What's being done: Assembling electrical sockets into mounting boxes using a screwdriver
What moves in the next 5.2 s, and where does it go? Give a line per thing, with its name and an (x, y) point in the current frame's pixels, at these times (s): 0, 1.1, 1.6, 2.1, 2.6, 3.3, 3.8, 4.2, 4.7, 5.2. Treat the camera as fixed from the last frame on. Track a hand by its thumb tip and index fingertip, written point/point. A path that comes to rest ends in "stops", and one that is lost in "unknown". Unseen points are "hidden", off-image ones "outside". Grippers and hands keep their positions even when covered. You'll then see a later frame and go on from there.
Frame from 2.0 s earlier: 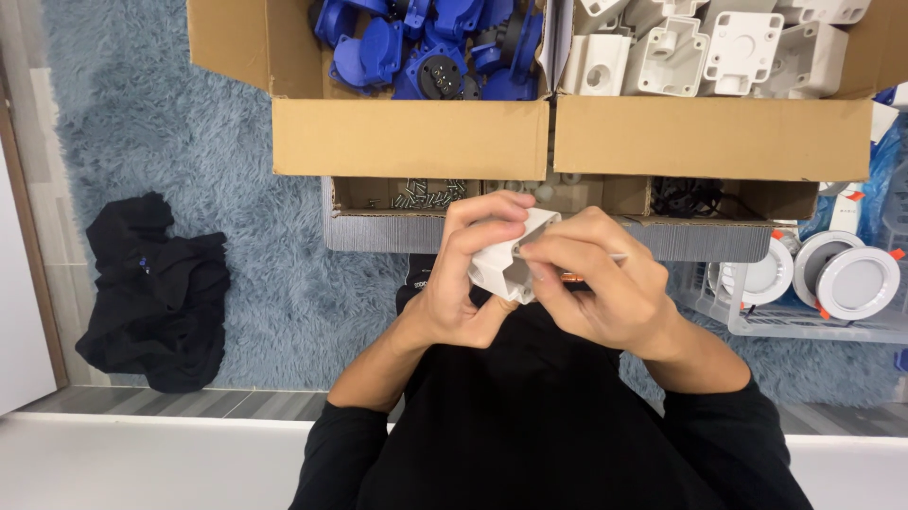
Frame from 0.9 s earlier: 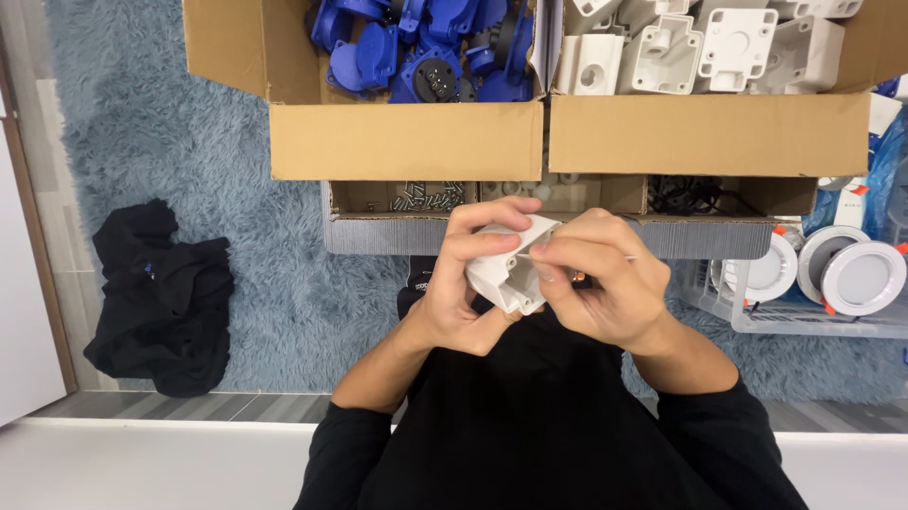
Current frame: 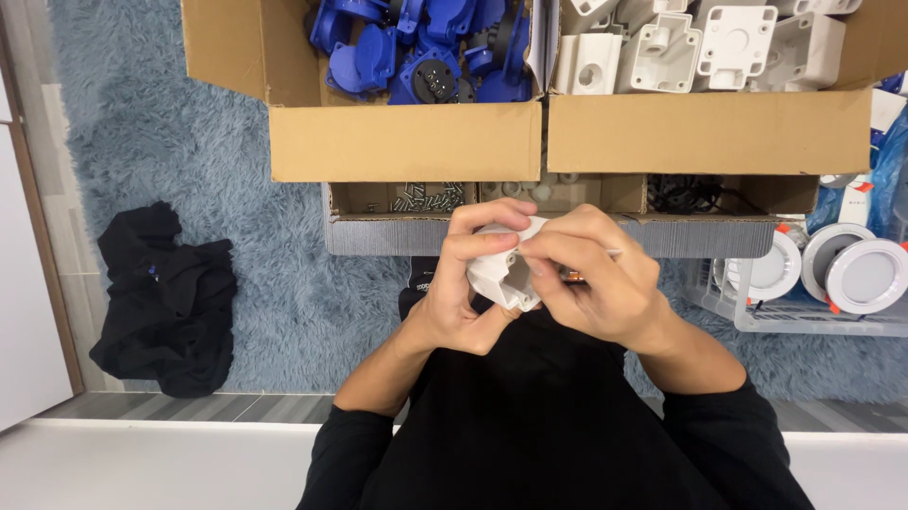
white plastic mounting box: (506, 268) (518, 269) (517, 271) (510, 274) (509, 273) (530, 270) stops
thin white curved plastic piece: (596, 251) (594, 228) (644, 228) (668, 221) (649, 224) (610, 251) (601, 249) (601, 249) (603, 244) (608, 242)
left hand: (544, 294)/(517, 240) (547, 307)/(489, 255) (533, 307)/(485, 256) (555, 305)/(503, 223) (555, 310)/(504, 213) (566, 307)/(531, 232) (558, 284)/(535, 229) (551, 276)/(535, 228) (551, 275)/(541, 226) (548, 270)/(542, 224)
right hand: (532, 250)/(526, 250) (579, 227)/(593, 207) (602, 231)/(655, 221) (656, 229)/(624, 234) (635, 231)/(639, 210) (563, 247)/(557, 260) (551, 237)/(542, 250) (546, 237)/(539, 250) (549, 232)/(541, 248) (553, 233)/(548, 249)

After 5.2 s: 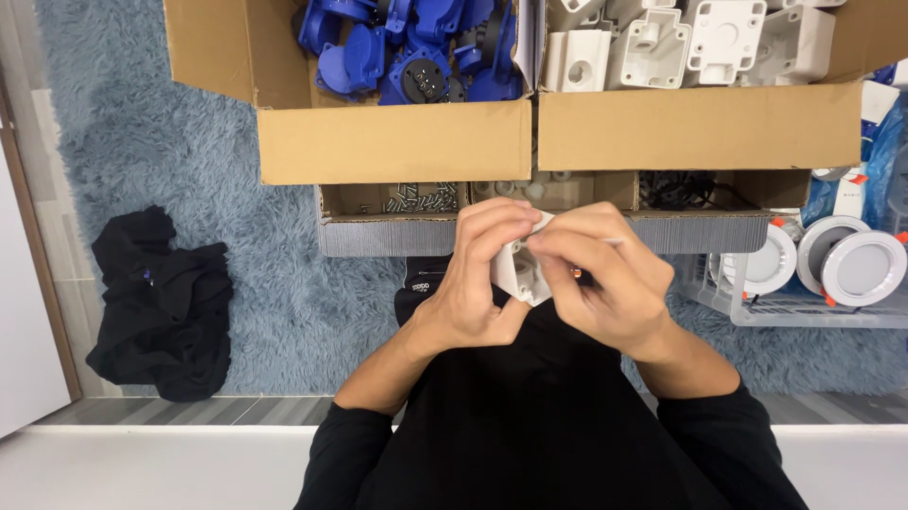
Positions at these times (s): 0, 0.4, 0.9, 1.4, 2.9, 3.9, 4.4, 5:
white plastic mounting box: (521, 264) (521, 264) (519, 262) (517, 264) (526, 263) (523, 265) (534, 265) (604, 20)
thin white curved plastic piece: (596, 239) (599, 233) (600, 236) (601, 237) (613, 239) (611, 242) (624, 238) (686, 222)
left hand: (539, 269)/(530, 223) (538, 268)/(530, 223) (534, 265)/(531, 221) (539, 268)/(530, 220) (561, 277)/(546, 219) (564, 281)/(546, 223) (570, 277)/(570, 223) (657, 79)/outside
right hand: (541, 232)/(536, 248) (543, 226)/(539, 240) (540, 230)/(538, 240) (543, 229)/(541, 242) (558, 225)/(557, 241) (557, 228)/(556, 244) (580, 226)/(576, 243) (723, 229)/(736, 233)

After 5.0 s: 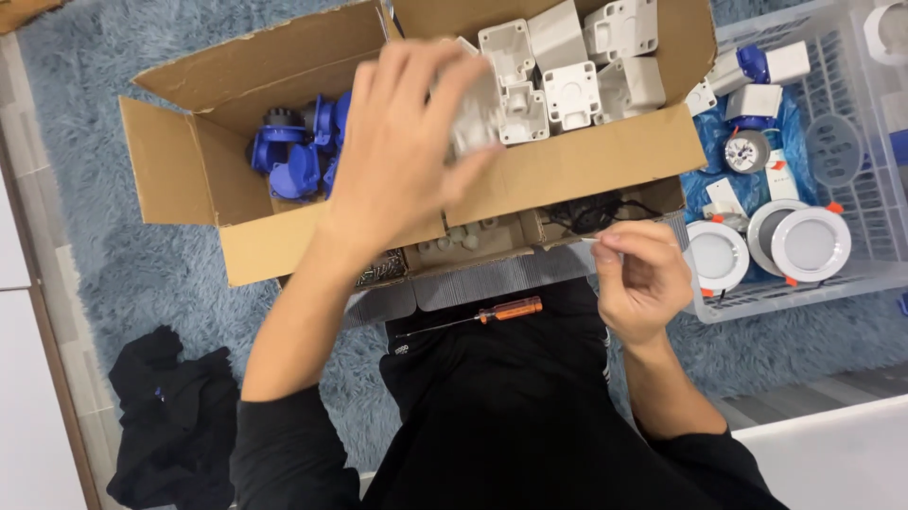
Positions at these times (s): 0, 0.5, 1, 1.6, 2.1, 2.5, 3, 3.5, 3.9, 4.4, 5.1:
white plastic mounting box: (472, 102) (441, 48) (441, 48) (441, 48) (441, 48) (441, 48) (441, 48) hidden hidden hidden hidden
thin white curved plastic piece: (593, 239) (554, 266) (535, 261) (549, 259) stops
blue socket in white mounting box: (699, 98) (699, 98) (699, 98) (699, 98) (692, 87) (776, 120) (572, 310) (468, 306) (467, 300) stops
left hand: (500, 141)/(480, 64) (475, 235)/(461, 201) (509, 433)/(519, 408) (554, 440)/(571, 426) (540, 442)/(559, 420) (520, 403)/(530, 383) (481, 366)/(481, 319) (457, 328)/(458, 301) (465, 305)/(453, 295) (460, 307)/(456, 290) (465, 311)/(442, 285)
right hand: (601, 240)/(611, 241) (580, 269)/(568, 273) (565, 281)/(545, 269) (711, 112)/(717, 89) (652, 99)/(657, 103) (756, 134)/(817, 119) (551, 357)/(567, 271) (468, 324)/(460, 283) (468, 313)/(464, 273) stops

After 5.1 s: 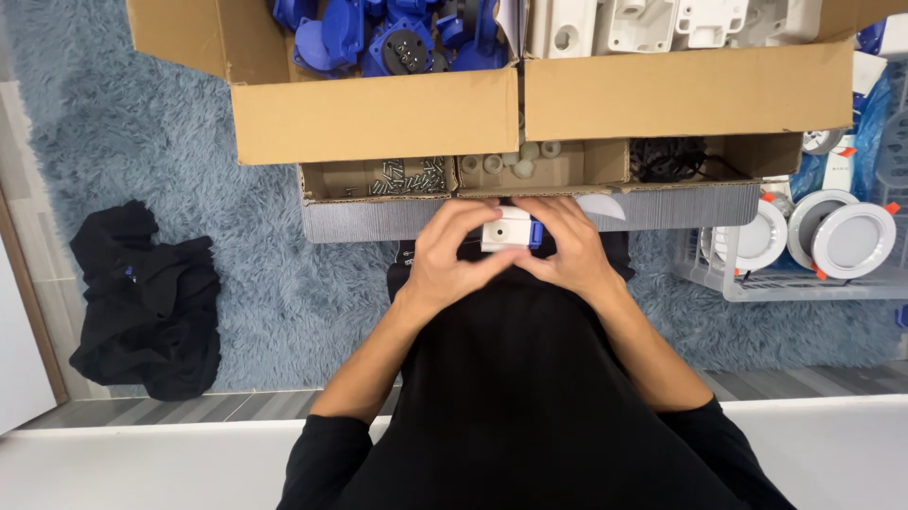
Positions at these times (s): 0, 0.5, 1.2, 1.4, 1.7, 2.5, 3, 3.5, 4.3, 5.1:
white cable gland nut: (498, 231) (497, 229) (500, 231) (500, 231) (501, 232) (501, 185) (471, 181) stops
orange-handled screwdriver: hidden hidden hidden hidden hidden hidden hidden hidden (667, 260) (661, 238)
left hand: (516, 246)/(499, 212) (513, 240)/(497, 213) (514, 248)/(523, 222) (508, 240)/(516, 223) (514, 248)/(513, 240) (512, 195)/(505, 199) (506, 240)/(506, 239) (522, 259)/(524, 227) (517, 247)/(506, 215) (521, 245)/(502, 216)
right hand: (503, 249)/(517, 201) (501, 247)/(518, 199) (502, 249)/(519, 200) (501, 246)/(518, 198) (502, 247)/(517, 199) (497, 249)/(516, 202) (529, 268)/(552, 240) (529, 253)/(541, 248) (717, 255)/(709, 238) (719, 242)/(717, 227)

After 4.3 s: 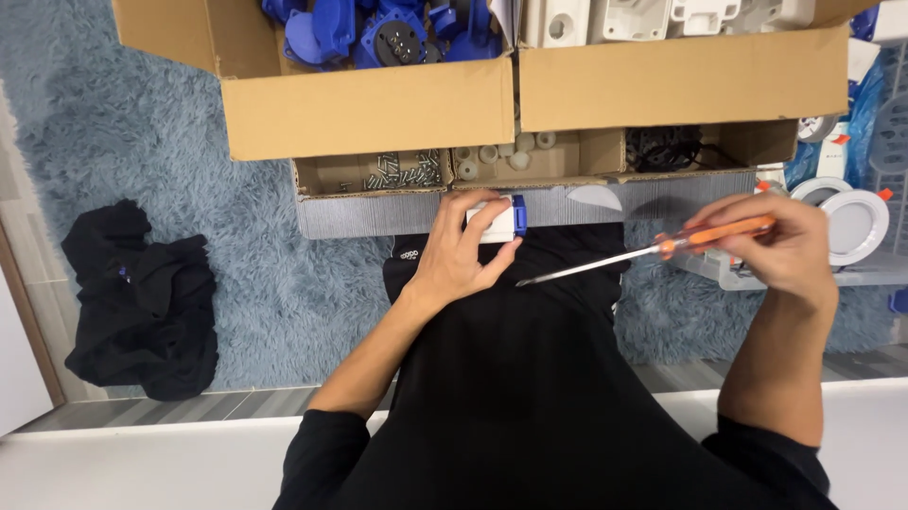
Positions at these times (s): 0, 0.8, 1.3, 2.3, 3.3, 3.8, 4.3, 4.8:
orange-handled screwdriver: (667, 246) (659, 225) stops
right hand: (717, 240)/(708, 224) (718, 227)/(716, 212) (713, 206)/(695, 214) (702, 201)/(681, 218) (690, 236)/(702, 215) (690, 233)/(699, 216) (689, 232)/(694, 219) (694, 220)/(693, 215)

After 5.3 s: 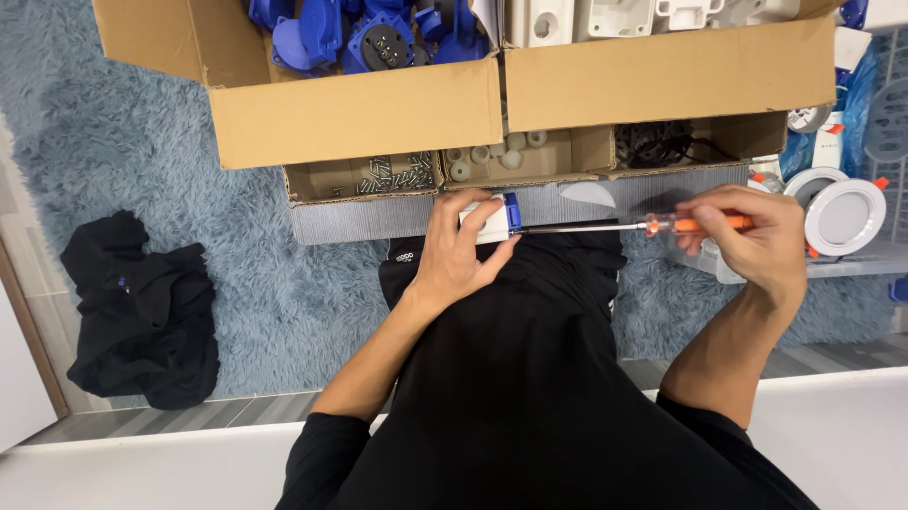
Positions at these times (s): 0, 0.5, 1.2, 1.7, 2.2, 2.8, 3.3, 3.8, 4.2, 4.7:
orange-handled screwdriver: (653, 225) (652, 224) (655, 225) (655, 223) (654, 221) (654, 220) (670, 226) (693, 218) (718, 216) (682, 214)
small metal screw: hidden hidden hidden (516, 232) (516, 232) (516, 231) (517, 237) (432, 194) hidden hidden
left hand: (515, 232)/(496, 201) (512, 233)/(495, 201) (512, 232)/(494, 202) (512, 232)/(494, 201) (512, 234)/(495, 200) (511, 232)/(493, 203) (516, 235)/(516, 226) (436, 196)/(427, 193) (433, 206)/(410, 203) (506, 240)/(489, 198)
right hand: (695, 203)/(684, 210) (700, 203)/(684, 206) (694, 214)/(694, 205) (709, 205)/(692, 204) (689, 244)/(693, 199) (688, 233)/(696, 214) (703, 239)/(715, 223) (728, 234)/(752, 214) (753, 235)/(783, 209) (738, 223)/(750, 204)

